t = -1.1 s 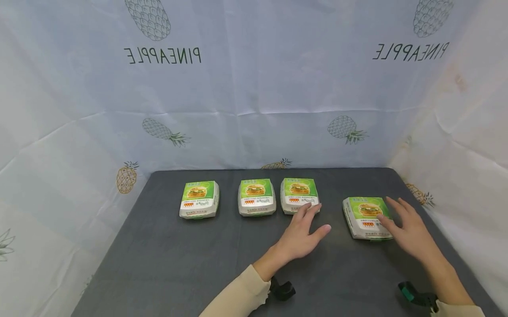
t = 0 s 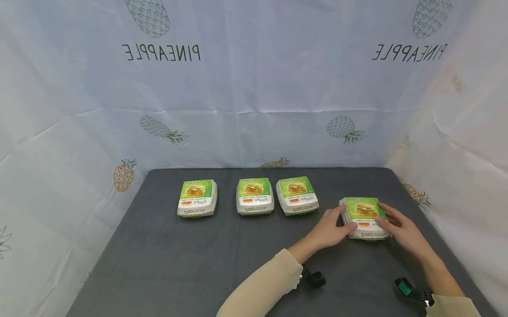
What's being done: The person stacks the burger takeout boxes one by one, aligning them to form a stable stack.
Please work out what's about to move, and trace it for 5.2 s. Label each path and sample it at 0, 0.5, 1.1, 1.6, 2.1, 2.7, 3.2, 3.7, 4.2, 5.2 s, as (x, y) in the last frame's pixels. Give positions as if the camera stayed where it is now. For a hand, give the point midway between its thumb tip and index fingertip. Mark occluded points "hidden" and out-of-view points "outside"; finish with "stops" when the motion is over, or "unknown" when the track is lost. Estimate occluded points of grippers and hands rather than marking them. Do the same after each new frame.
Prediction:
green and white burger box: (364, 217) (360, 219) (349, 217) (330, 217) (311, 221) (287, 230) (281, 239) (278, 245) stops
left hand: (354, 216) (353, 217) (340, 211) (319, 210) (299, 215) (275, 225) (267, 233) stops
right hand: (383, 212) (378, 214) (367, 213) (347, 213) (326, 217) (300, 226) (293, 234) (292, 239) (302, 230) (319, 196)

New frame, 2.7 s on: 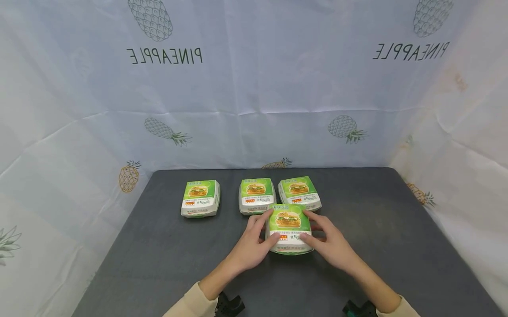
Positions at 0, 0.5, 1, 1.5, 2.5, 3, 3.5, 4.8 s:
green and white burger box: (289, 229) (283, 239) (280, 244) stops
left hand: (277, 224) (269, 232) (268, 238) stops
right hand: (302, 226) (295, 234) (294, 239) (304, 230) (321, 196) (316, 191) (312, 191) (307, 197)

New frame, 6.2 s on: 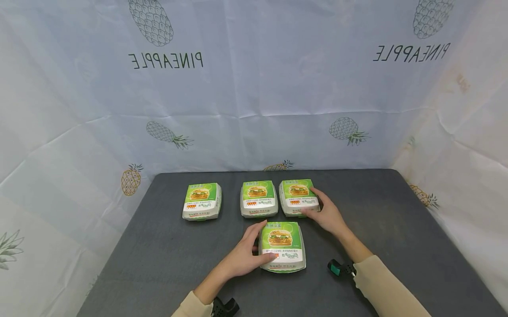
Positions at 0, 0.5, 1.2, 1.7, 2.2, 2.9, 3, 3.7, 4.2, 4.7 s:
green and white burger box: (299, 198) (299, 197) (299, 197) (298, 197) (299, 195) (303, 191) (303, 190) (303, 201) (299, 215) (296, 224)
right hand: (308, 200) (309, 200) (310, 196) (308, 193) (310, 193) (316, 189) (316, 189) (317, 200) (314, 213) (309, 223)

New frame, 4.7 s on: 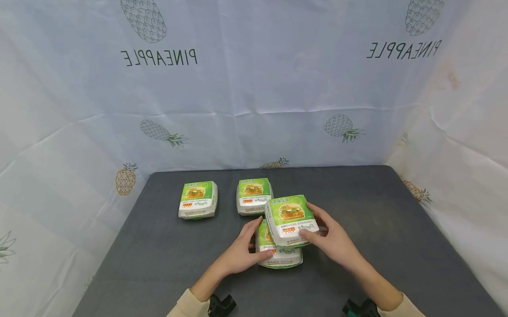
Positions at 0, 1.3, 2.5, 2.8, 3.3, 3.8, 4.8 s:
green and white burger box: (279, 250) (279, 263) stops
green and white burger box: (292, 221) (281, 230) stops
left hand: (267, 236) (261, 228) (260, 226) (260, 226) (260, 226) (259, 225) (247, 195)
right hand: (305, 220) (298, 230) stops

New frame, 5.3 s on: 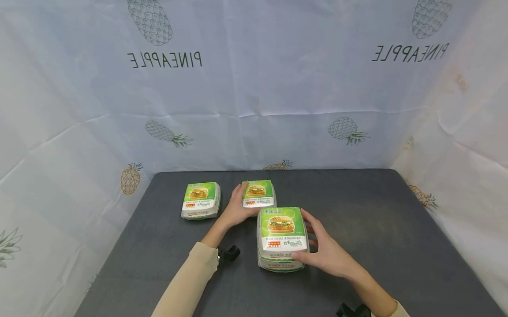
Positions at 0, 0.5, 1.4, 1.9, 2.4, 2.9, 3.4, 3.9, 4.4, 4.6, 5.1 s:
green and white burger box: (283, 233) (282, 234) (283, 235) (283, 234) (283, 235) (283, 244) (283, 252) stops
green and white burger box: (258, 196) (258, 195) (258, 179) (261, 179) (269, 193) (277, 208) (283, 215) stops
left hand: (254, 195) (254, 194) (251, 177) (254, 178) (262, 193) (271, 207) (277, 214) (277, 216) (274, 218) (274, 218) (268, 216)
right hand: (298, 232) (298, 232) (299, 232) (299, 232) (299, 231) (298, 232) (301, 232) (308, 222) (307, 218) stops

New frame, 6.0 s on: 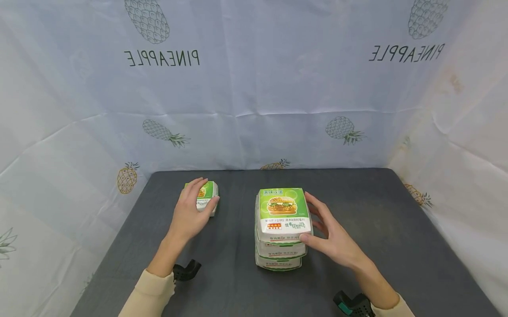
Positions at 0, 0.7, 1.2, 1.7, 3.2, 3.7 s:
green and white burger box: (201, 198) (200, 200) (200, 199) (201, 199) (221, 172) (233, 165)
left hand: (211, 191) (194, 192) (193, 197) (194, 196) (212, 171) (225, 166)

